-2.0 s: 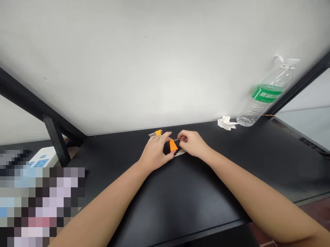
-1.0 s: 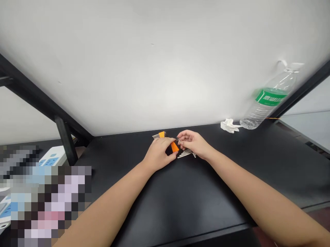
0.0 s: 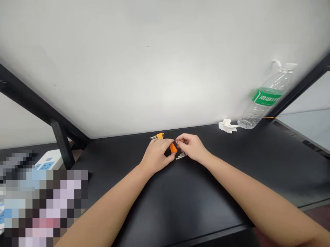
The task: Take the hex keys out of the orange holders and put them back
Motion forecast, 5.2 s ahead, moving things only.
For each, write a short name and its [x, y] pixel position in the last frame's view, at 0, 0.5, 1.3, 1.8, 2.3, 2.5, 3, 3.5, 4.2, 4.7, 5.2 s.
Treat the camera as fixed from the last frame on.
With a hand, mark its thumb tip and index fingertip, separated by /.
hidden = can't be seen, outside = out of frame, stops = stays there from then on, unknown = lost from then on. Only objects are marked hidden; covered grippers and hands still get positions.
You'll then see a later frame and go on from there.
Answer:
orange hex key holder: [160, 136] [160, 136] [160, 136] [160, 136] [160, 136] [160, 136] [160, 136] [160, 136] [160, 136] [161, 137] [169, 148]
small silver hex key: [177, 143] [176, 143] [178, 142] [183, 141] [188, 150] [187, 150] hidden hidden hidden hidden hidden
tiny silver hex key: hidden hidden hidden [171, 138] [171, 138] [172, 139] [176, 143] [187, 147] [189, 149] hidden hidden
left hand: [174, 152]/[176, 142] [174, 151]/[176, 143] [173, 151]/[176, 141] [170, 149]/[171, 139] [170, 149]/[171, 140] [171, 150]/[172, 140] [174, 154]/[177, 145] [170, 154]/[171, 143] [168, 152]/[170, 142] [162, 143]/[161, 131] [171, 154]/[172, 143]
right hand: [178, 143]/[176, 144] [176, 144]/[174, 143] [178, 141]/[176, 140] [187, 141]/[185, 141] [194, 146]/[190, 150] [191, 146]/[187, 148] [177, 141]/[179, 145] [193, 144]/[189, 146] [192, 149]/[190, 149] [195, 149]/[190, 147] [184, 147]/[180, 142]

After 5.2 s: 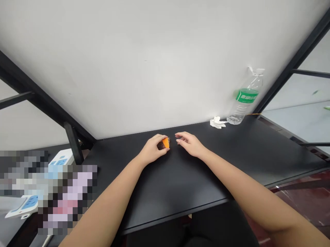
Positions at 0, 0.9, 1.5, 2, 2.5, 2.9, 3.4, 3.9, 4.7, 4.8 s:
orange hex key holder: [166, 143] [169, 158] [166, 159] [167, 156] [170, 155] [171, 155] [165, 154] stops
silver hex key: hidden hidden hidden hidden [175, 154] [175, 154] [181, 157] [181, 156] hidden hidden
left hand: [168, 148]/[169, 139] [170, 166]/[171, 159] [167, 167]/[169, 160] [169, 165]/[170, 155] [172, 163]/[172, 155] [172, 162]/[173, 156] [166, 161]/[168, 151] stops
right hand: [179, 141]/[176, 138] [177, 154]/[176, 152] [186, 155]/[182, 154] [186, 155]/[183, 152] [179, 154]/[176, 154] [176, 157]/[174, 154] [189, 156]/[188, 158] [188, 152]/[184, 152] [189, 157]/[186, 159] [190, 158]/[188, 160]

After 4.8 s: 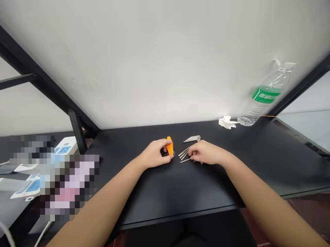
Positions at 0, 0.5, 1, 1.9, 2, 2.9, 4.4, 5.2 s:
right hand: [194, 157]/[192, 159] [193, 155]/[188, 154] [182, 155]/[181, 158] [191, 157]/[188, 154] [192, 155]/[188, 153] [181, 158]/[181, 159] [180, 155]/[178, 157] [191, 161]/[191, 162]

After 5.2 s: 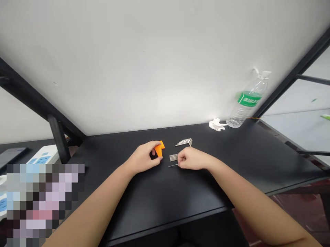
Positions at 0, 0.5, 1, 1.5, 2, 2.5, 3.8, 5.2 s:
orange hex key holder: [159, 151] [159, 152] [159, 152] [159, 152] [159, 152] [159, 154] [162, 149] [169, 155]
large silver hex key: hidden hidden [182, 144] [182, 145] [183, 145] [182, 148] [173, 143] [164, 152]
left hand: [160, 158]/[162, 146] [161, 158]/[162, 147] [161, 159]/[162, 148] [159, 159]/[163, 149] [160, 159]/[163, 149] [161, 161]/[162, 150] [161, 155]/[158, 145] [168, 161]/[164, 153]
right hand: [183, 166]/[183, 168] [180, 162]/[176, 159] [189, 146]/[186, 146] [190, 146]/[187, 147] [190, 147]/[189, 148] [190, 148]/[187, 149] [181, 144]/[176, 144] [174, 151]/[168, 153]

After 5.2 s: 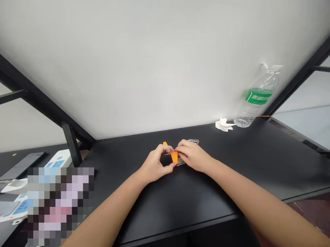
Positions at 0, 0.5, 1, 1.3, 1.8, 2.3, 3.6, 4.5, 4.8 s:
orange hex key holder: [174, 157] [175, 160] [168, 152] [162, 151] [164, 151] [165, 153] [171, 158] [172, 156] [172, 155]
large silver hex key: [170, 154] [173, 155] [169, 150] [162, 146] [164, 146] [166, 146] [167, 155] hidden hidden
long silver hex key: hidden hidden hidden [187, 144] [187, 144] [174, 148] [169, 157] [171, 154] [171, 152]
left hand: [174, 164]/[170, 155] [175, 166]/[177, 160] [170, 157]/[172, 152] [164, 156]/[166, 147] [164, 156]/[167, 145] [165, 159]/[167, 146] [171, 165]/[172, 151] [175, 162]/[175, 151] [176, 162]/[175, 148]
right hand: [179, 153]/[174, 155] [181, 155]/[179, 159] [187, 145]/[182, 145] [195, 145]/[194, 147] [195, 145]/[194, 149] [182, 147]/[179, 151] [178, 154]/[175, 156] [179, 151]/[179, 155] [179, 150]/[181, 156]

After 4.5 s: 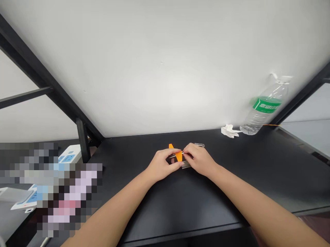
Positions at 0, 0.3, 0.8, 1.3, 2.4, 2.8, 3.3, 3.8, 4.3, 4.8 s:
orange hex key holder: [179, 156] [179, 156] [176, 154] [173, 151] [179, 157] [178, 156] [175, 154] stops
long silver hex key: [178, 155] [178, 153] [176, 152] [173, 147] hidden hidden [175, 152] stops
silver hex key: hidden hidden [195, 148] [191, 151] [182, 155] [181, 155] [175, 154] stops
silver hex key: hidden hidden hidden hidden hidden hidden [199, 145] [196, 148] [184, 151] [182, 153]
left hand: [182, 163]/[182, 153] [183, 163]/[182, 149] [179, 161]/[179, 148] [176, 156]/[174, 144] [182, 165]/[182, 151] [181, 164]/[181, 150] [178, 162]/[178, 148] [178, 163]/[179, 149] [179, 159]/[178, 146] [179, 160]/[178, 146]
right hand: [186, 153]/[186, 157] [186, 152]/[187, 157] [194, 150]/[194, 150] [198, 153]/[197, 154] [187, 157]/[185, 160] [187, 156]/[187, 159] [202, 147]/[200, 147] [202, 148]/[201, 151] [190, 153]/[188, 155] [188, 153]/[184, 158]

